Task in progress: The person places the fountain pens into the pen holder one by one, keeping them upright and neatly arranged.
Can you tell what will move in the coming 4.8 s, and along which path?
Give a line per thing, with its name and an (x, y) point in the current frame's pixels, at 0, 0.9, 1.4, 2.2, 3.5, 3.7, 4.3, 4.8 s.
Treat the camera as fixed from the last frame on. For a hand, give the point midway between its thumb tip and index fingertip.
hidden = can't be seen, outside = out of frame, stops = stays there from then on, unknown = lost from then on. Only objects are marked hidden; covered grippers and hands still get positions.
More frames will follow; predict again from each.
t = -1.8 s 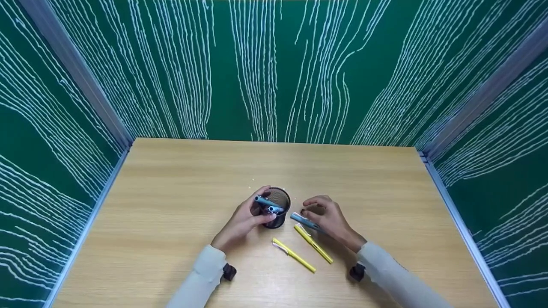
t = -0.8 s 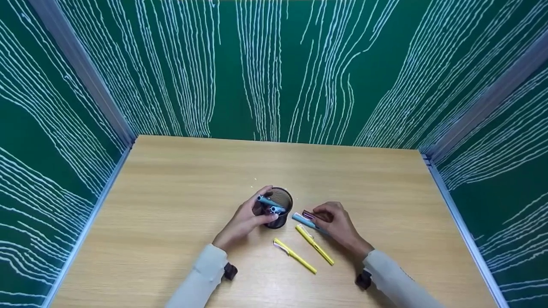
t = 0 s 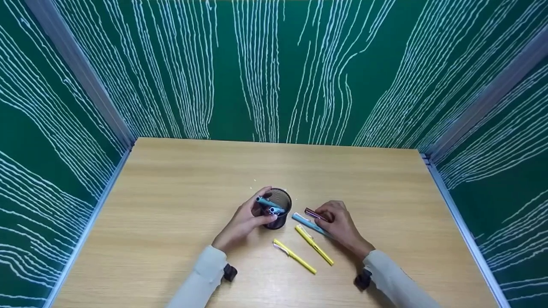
dark red fountain pen: (322, 217) (322, 217) (322, 216) (327, 201) (311, 198) (309, 196) (301, 194) (295, 193)
right hand: (326, 215) (328, 216) (327, 214) (333, 199) (321, 193) (318, 191) (310, 189) (303, 189)

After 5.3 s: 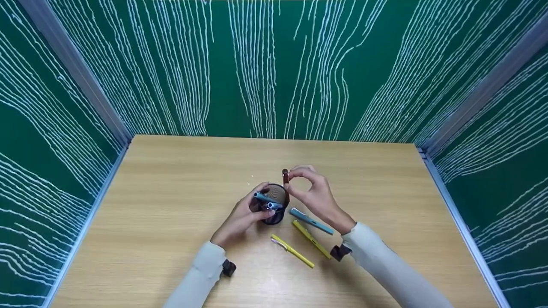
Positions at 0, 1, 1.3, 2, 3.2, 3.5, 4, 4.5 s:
dark red fountain pen: (286, 186) (280, 194) (280, 194) (281, 204) (277, 208) stops
right hand: (296, 181) (289, 193) (289, 194) (295, 197) (313, 207) (315, 211) (318, 217) (319, 219)

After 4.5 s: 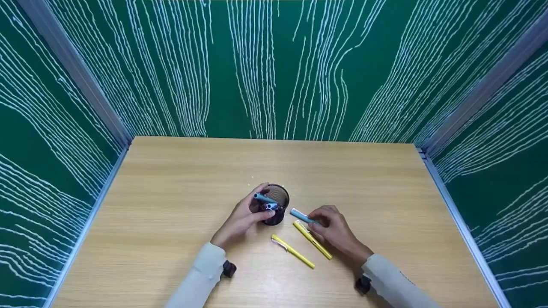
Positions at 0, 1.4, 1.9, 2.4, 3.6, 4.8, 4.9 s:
light blue fountain pen: (310, 221) (310, 220) (309, 221) (310, 220) (315, 197) (302, 187) (301, 186)
right hand: (319, 219) (316, 218) (316, 219) (314, 218) (323, 196) (313, 184) (312, 183)

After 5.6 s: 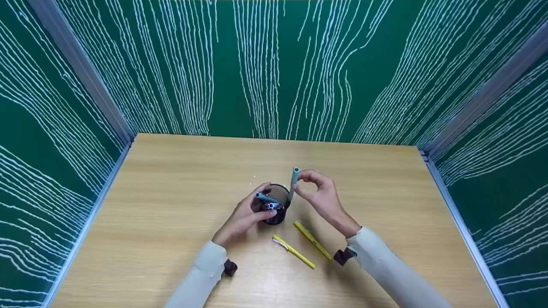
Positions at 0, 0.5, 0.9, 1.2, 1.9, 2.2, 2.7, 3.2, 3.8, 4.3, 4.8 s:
light blue fountain pen: (293, 185) (286, 191) (283, 196) (281, 197) (279, 198) (272, 201) stops
right hand: (304, 181) (297, 187) (294, 191) (293, 193) (291, 194) (298, 192) (307, 207) (309, 220) (316, 228) (317, 233) (318, 233)

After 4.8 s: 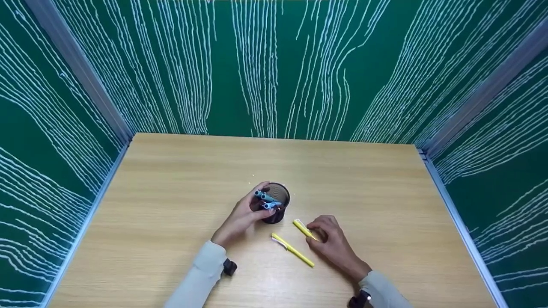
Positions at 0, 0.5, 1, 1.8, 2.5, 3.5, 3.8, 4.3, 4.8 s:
yellow fountain pen: (313, 237) (313, 236) (316, 230) (329, 213) (332, 200) (334, 193) (328, 191) (315, 185) (304, 181)
right hand: (317, 232) (317, 231) (319, 227) (333, 210) (340, 198) (342, 188) (336, 187) (323, 182) (312, 178)

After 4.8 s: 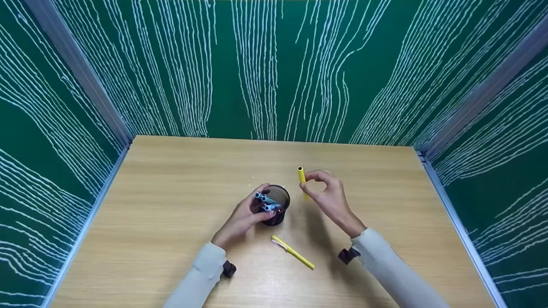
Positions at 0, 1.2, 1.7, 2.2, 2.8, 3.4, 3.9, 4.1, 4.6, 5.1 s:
yellow fountain pen: (304, 183) (285, 185) (281, 191) (278, 194) (275, 203) stops
right hand: (312, 180) (294, 182) (291, 190) (289, 193) (297, 196) (302, 210) (302, 224) (303, 228) (302, 239) (300, 247)

